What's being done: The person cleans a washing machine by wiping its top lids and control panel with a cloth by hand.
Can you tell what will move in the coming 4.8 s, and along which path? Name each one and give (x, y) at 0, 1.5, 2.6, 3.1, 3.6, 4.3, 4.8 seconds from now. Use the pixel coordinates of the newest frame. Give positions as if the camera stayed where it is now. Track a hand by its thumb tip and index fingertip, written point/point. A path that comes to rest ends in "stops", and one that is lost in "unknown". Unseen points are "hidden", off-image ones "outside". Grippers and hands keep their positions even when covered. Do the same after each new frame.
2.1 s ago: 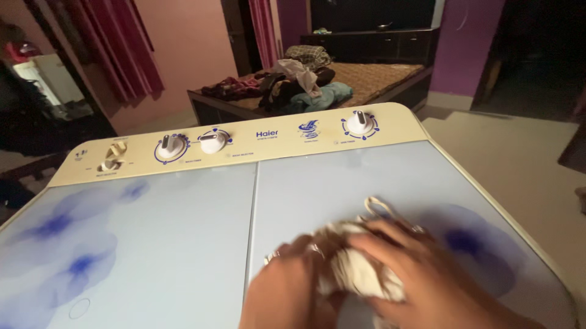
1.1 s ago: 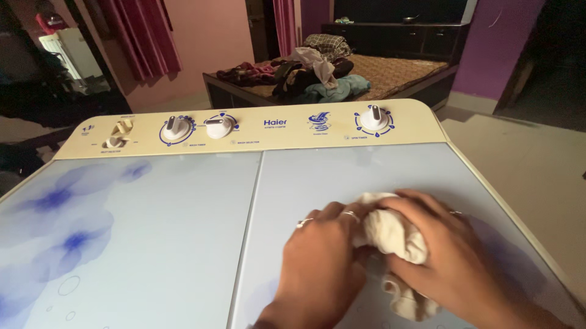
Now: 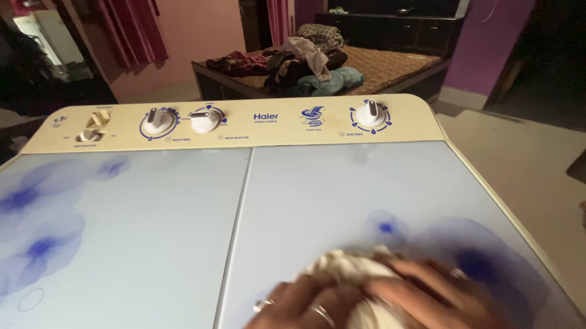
cream wiping cloth: (359, 288) (63, 198) (508, 236) (278, 158) (99, 185) outside (220, 304)
left hand: (347, 308)/(361, 283) (28, 240)/(38, 212) (463, 233)/(495, 200) (244, 167)/(259, 142) (58, 200)/(61, 186) outside (206, 324)/(198, 303)
right hand: (400, 311)/(379, 280) (94, 207)/(54, 178) (506, 262)/(510, 206) (277, 171)/(276, 138) (111, 197)/(91, 163) outside (258, 315)/(230, 291)

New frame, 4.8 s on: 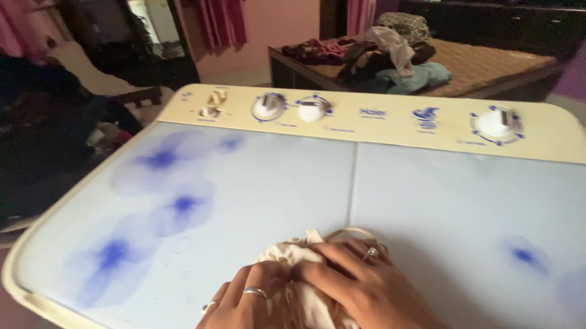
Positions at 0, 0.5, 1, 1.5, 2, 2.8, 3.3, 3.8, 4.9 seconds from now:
cream wiping cloth: (298, 279) (413, 301) (438, 288) (239, 261) (97, 230) (359, 281) (571, 292) (387, 230) (114, 233)
left hand: (282, 293)/(276, 273) (401, 302)/(397, 289) (414, 328)/(418, 260) (224, 298)/(225, 239) (88, 270)/(75, 223) (335, 308)/(336, 258) (535, 294)/(529, 250) (358, 237)/(360, 207) (91, 259)/(85, 231)
right hand: (331, 298)/(310, 270) outside/(432, 291) outside/(439, 260) (263, 300)/(240, 239) (108, 269)/(94, 209) (376, 326)/(393, 282) outside (417, 269)/(393, 209) (147, 257)/(92, 215)

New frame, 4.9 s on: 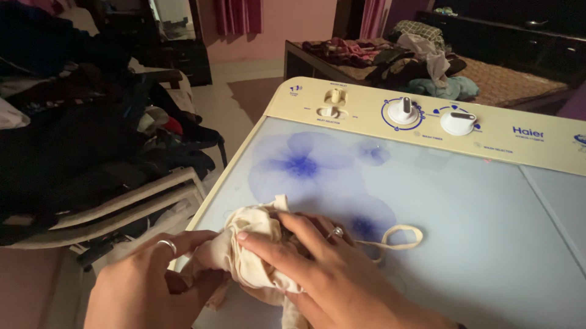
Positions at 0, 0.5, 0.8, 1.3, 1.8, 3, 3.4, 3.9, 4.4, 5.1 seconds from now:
cream wiping cloth: (252, 256) (350, 278) outside outside (578, 314) (556, 324) (459, 320) (282, 284) (396, 219) outside
left hand: (224, 284)/(204, 245) (314, 311)/(295, 263) outside outside outside/(523, 288) outside/(529, 280) outside/(435, 289) (282, 324)/(247, 267) (392, 279)/(381, 227) outside
right hand: (296, 291)/(248, 238) (407, 321)/(369, 267) outside outside outside outside/(579, 308) outside/(495, 314) (336, 308)/(286, 288) (450, 241)/(410, 199) outside

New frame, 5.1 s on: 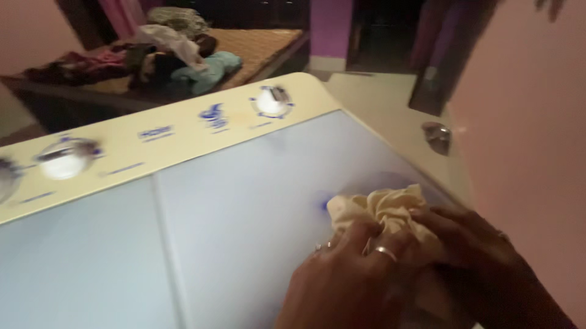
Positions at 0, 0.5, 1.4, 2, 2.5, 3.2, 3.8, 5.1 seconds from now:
cream wiping cloth: (394, 224) (341, 206) outside (233, 304) (303, 287) outside (270, 227) outside
left hand: (393, 301)/(399, 238) (302, 237)/(319, 213) outside outside/(214, 309) outside/(279, 288) outside (235, 293)/(255, 246) outside
right hand: (420, 255)/(417, 211) (358, 212)/(333, 174) outside (281, 324)/(242, 321) (339, 312)/(300, 308) outside (323, 240)/(282, 219) outside

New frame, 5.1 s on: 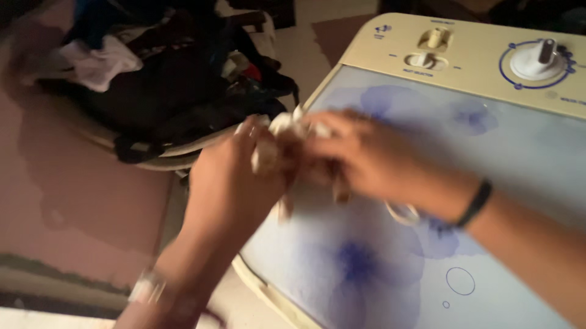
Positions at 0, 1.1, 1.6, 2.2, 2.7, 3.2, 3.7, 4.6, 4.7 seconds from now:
cream wiping cloth: (291, 154) outside (369, 287) (449, 118) outside (582, 150) (585, 119) outside (573, 189)
right hand: (325, 169)/(293, 160) outside outside (490, 136)/(459, 103) outside outside (583, 160)/outside (576, 196)/outside (566, 239)/outside

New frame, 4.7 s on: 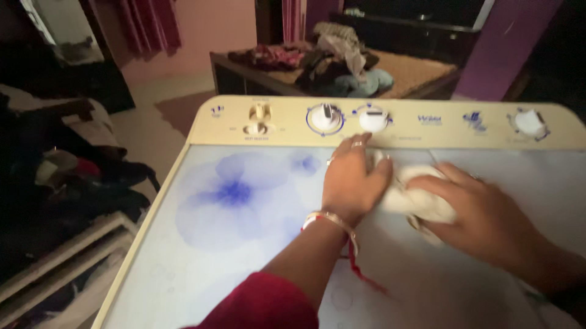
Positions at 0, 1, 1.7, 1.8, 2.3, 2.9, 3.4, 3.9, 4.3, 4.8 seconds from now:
cream wiping cloth: (412, 192) (371, 276) (279, 234) (310, 246) (234, 317) (225, 313) (217, 305) (199, 319) (256, 316) (214, 315)
left hand: (386, 160)/(368, 134) (413, 284)/(352, 197) (354, 288)/(315, 230) (382, 312)/(343, 248) outside/(249, 296) outside/(247, 287) outside/(246, 280) outside/(221, 290) outside/(281, 292) outside/(243, 294)
right hand: (427, 227)/(421, 192) (412, 241)/(388, 178) (435, 225)/(428, 210) (428, 232)/(423, 216) (411, 242)/(405, 228) (332, 293)/(300, 264) (327, 287)/(305, 262) (320, 285)/(306, 264) (334, 291)/(305, 257) (331, 285)/(304, 256)

